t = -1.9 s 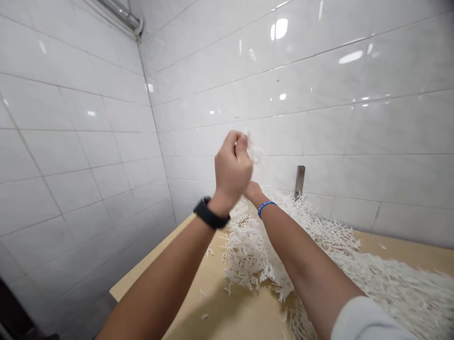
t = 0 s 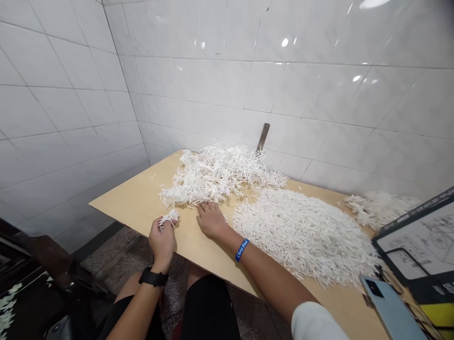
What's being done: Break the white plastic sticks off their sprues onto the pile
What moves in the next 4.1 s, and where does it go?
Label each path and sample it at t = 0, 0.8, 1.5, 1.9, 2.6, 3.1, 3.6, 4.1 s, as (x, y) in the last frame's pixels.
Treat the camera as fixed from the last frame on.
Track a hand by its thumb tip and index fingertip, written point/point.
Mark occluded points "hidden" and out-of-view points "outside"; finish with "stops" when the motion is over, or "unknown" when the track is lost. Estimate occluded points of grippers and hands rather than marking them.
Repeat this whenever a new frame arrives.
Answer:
small bunch of white plastic sprues with sticks: (169, 219) (211, 226) (213, 229) (213, 232) (211, 231) (210, 234) (216, 228) (216, 231)
left hand: (168, 222)/(169, 218) (216, 224)/(215, 225) (214, 226)/(214, 227) (216, 225)/(214, 231) (213, 225)/(212, 232) (214, 229)/(212, 235) (200, 215)/(212, 221) (217, 235)/(218, 248)
right hand: (198, 217)/(199, 206) (226, 237)/(222, 232) (223, 235)/(225, 222) (226, 234)/(219, 229) (215, 240)/(220, 231) (216, 243)/(216, 235) (217, 237)/(216, 240) (215, 243)/(215, 249)

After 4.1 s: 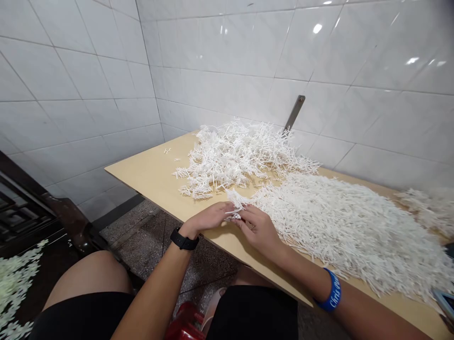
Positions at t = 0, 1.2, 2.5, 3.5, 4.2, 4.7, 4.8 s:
small bunch of white plastic sprues with sticks: (236, 204) (224, 197) (239, 203) stops
left hand: (239, 207)/(238, 225) (227, 191)/(229, 197) (239, 205)/(238, 208) (235, 204)/(236, 207) (241, 205)/(240, 209) (235, 205)/(240, 206) (235, 204)/(240, 205)
right hand: (234, 218)/(233, 226) (253, 204)/(250, 207) (244, 213)/(247, 215) (247, 215)/(250, 223) (245, 213)/(239, 204) (244, 216)/(248, 223) (245, 215)/(248, 221)

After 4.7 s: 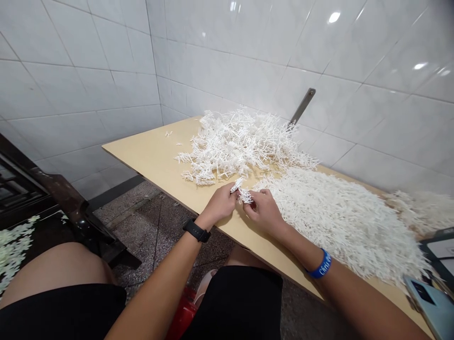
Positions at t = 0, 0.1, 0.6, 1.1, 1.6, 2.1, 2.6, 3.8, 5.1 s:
small bunch of white plastic sprues with sticks: (242, 192) (241, 191) (244, 192) (236, 184) (230, 183) (241, 196) (238, 195) (240, 195) (232, 183)
left hand: (239, 192)/(244, 194) (239, 191)/(243, 193) (241, 194)/(247, 192) (239, 187)/(235, 196) (234, 180)/(238, 191) (247, 196)/(248, 195) (236, 190)/(238, 192) (248, 196)/(250, 196) (239, 184)/(237, 180)
right hand: (247, 203)/(251, 210) (247, 202)/(251, 208) (252, 203)/(248, 204) (249, 200)/(251, 205) (248, 199)/(248, 201) (255, 204)/(249, 203) (249, 200)/(250, 209) (249, 202)/(243, 204) (263, 198)/(250, 190)

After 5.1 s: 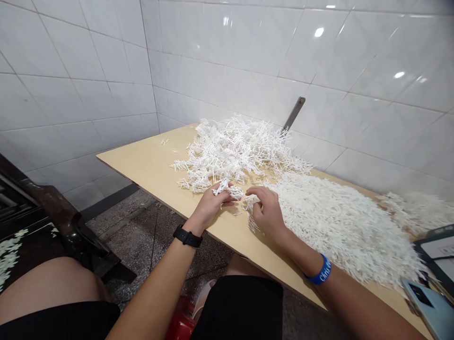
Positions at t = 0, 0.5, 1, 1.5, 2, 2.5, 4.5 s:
small bunch of white plastic sprues with sticks: (228, 191) (226, 191) (225, 190) (230, 194) (235, 204) (235, 208) (231, 191)
left hand: (235, 191)/(233, 187) (233, 191)/(236, 196) (232, 190)/(237, 193) (238, 195)/(240, 199) (239, 202)/(241, 202) (239, 210)/(241, 208) (236, 192)/(245, 185)
right hand: (259, 205)/(246, 197) (239, 202)/(239, 198) (244, 199)/(244, 202) (243, 197)/(246, 201) (237, 203)/(239, 207) (237, 207)/(243, 219) (239, 203)/(237, 210)

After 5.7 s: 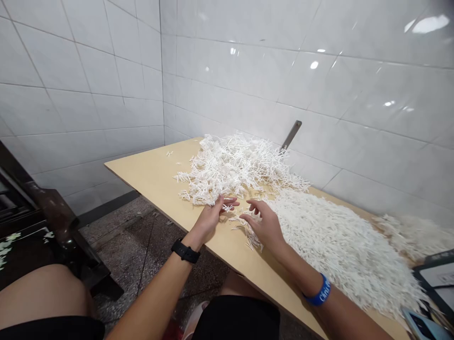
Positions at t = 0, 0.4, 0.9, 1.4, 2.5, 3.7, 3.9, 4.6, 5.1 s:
small bunch of white plastic sprues with sticks: (226, 203) (234, 210) (236, 210) (235, 211) (223, 200) (226, 208) (229, 204) (225, 201) (232, 211)
left hand: (224, 194)/(236, 200) (231, 200)/(247, 200) (236, 204)/(248, 200) (239, 207)/(251, 205) (221, 194)/(231, 197) (224, 196)/(234, 208) (224, 194)/(238, 196) (236, 209)/(235, 203) (236, 208)/(232, 207)
right hand: (241, 212)/(246, 202) (231, 222)/(231, 210) (238, 213)/(234, 213) (236, 214)/(242, 228) (256, 217)/(240, 200) (232, 226)/(235, 242) (247, 220)/(235, 216) (245, 212)/(249, 225) (248, 212)/(252, 224)

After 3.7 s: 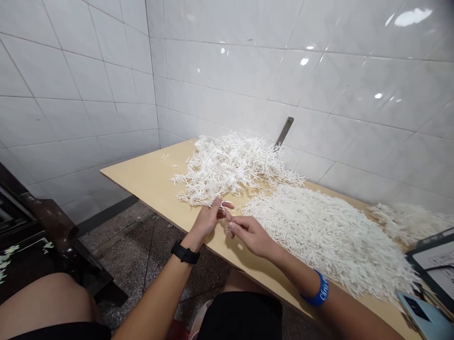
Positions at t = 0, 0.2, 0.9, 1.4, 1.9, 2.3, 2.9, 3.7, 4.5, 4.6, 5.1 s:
small bunch of white plastic sprues with sticks: (223, 208) (225, 203) (222, 201) (229, 210) (239, 220) (242, 224) (248, 237) (250, 229) (245, 228) (243, 225) (242, 229)
left hand: (220, 196)/(231, 207) (220, 194)/(234, 195) (232, 207)/(231, 202) (232, 206)/(229, 206) (239, 215)/(236, 217) (227, 203)/(239, 207) (213, 184)/(219, 193) (242, 201)/(247, 202) (244, 214)/(246, 224) (240, 212)/(244, 218) (235, 213)/(233, 205)
right hand: (230, 225)/(233, 239) (245, 218)/(233, 215) (241, 210)/(246, 223) (244, 210)/(249, 221) (238, 219)/(235, 221) (240, 218)/(240, 235) (240, 223)/(243, 241) (248, 218)/(242, 234) (241, 220)/(242, 239) (239, 220)/(242, 232) (237, 225)/(240, 235)

